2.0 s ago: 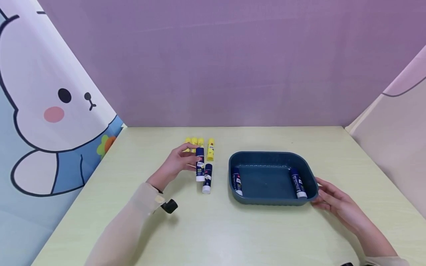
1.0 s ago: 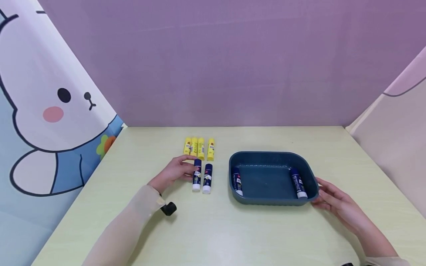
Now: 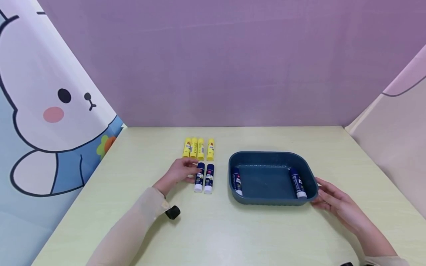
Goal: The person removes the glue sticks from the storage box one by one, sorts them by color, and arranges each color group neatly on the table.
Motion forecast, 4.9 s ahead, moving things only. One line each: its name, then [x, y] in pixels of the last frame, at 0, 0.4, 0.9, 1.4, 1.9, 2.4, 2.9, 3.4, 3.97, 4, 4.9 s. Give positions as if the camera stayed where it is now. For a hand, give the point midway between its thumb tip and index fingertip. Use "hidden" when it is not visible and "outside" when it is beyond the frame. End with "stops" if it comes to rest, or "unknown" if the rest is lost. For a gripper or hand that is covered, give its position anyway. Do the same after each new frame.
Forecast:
left hand: [198, 167] [196, 161] [200, 149] [222, 143] [244, 148] [265, 156] [278, 161] [289, 168] [296, 176] [296, 176] [307, 183]

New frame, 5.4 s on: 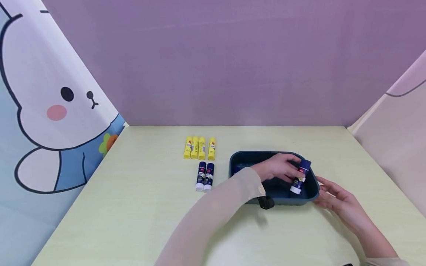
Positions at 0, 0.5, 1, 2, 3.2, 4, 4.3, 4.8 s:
dark blue glue stick: [301, 177] [291, 168] [278, 164] [254, 162] [225, 160] [203, 164] [195, 164] [190, 168]
left hand: [303, 170] [294, 161] [279, 157] [256, 154] [226, 152] [201, 156] [194, 156] [188, 161]

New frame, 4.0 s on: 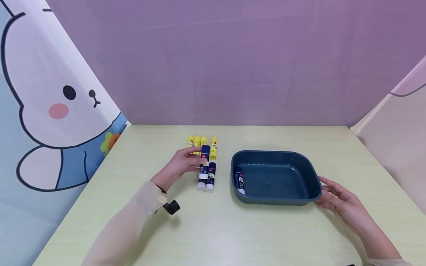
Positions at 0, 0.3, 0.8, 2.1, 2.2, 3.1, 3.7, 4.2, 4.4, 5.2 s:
dark blue glue stick: [204, 163] [197, 162] [191, 167] [196, 173] [195, 174] [197, 169] stops
dark blue glue stick: [240, 180] [240, 180] [240, 180] [240, 180] [240, 180] [240, 180] [240, 180] [240, 180] [240, 180] [260, 184]
left hand: [203, 155] [195, 155] [189, 161] [194, 168] [194, 168] [201, 153] [226, 152] [246, 155] [253, 157] [264, 159]

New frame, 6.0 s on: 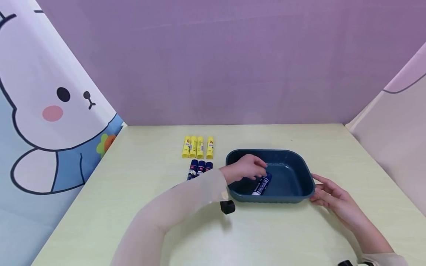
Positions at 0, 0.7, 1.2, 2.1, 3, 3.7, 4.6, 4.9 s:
dark blue glue stick: [262, 185] [265, 184] [260, 172] [249, 153] [222, 151] [204, 156] [181, 162] [181, 167]
left hand: [267, 171] [267, 183] [264, 166] [247, 143] [216, 142] [197, 148] [175, 156] [175, 161]

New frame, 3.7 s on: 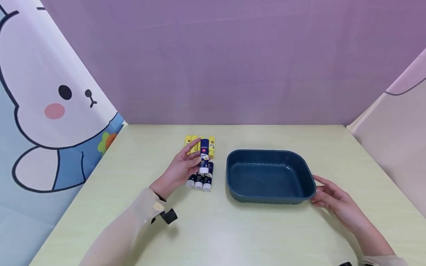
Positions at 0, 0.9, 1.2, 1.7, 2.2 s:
dark blue glue stick: [204, 156] [182, 162] [181, 167] [183, 169] [184, 171]
left hand: [198, 148] [175, 156] [176, 160] [179, 162] [182, 163]

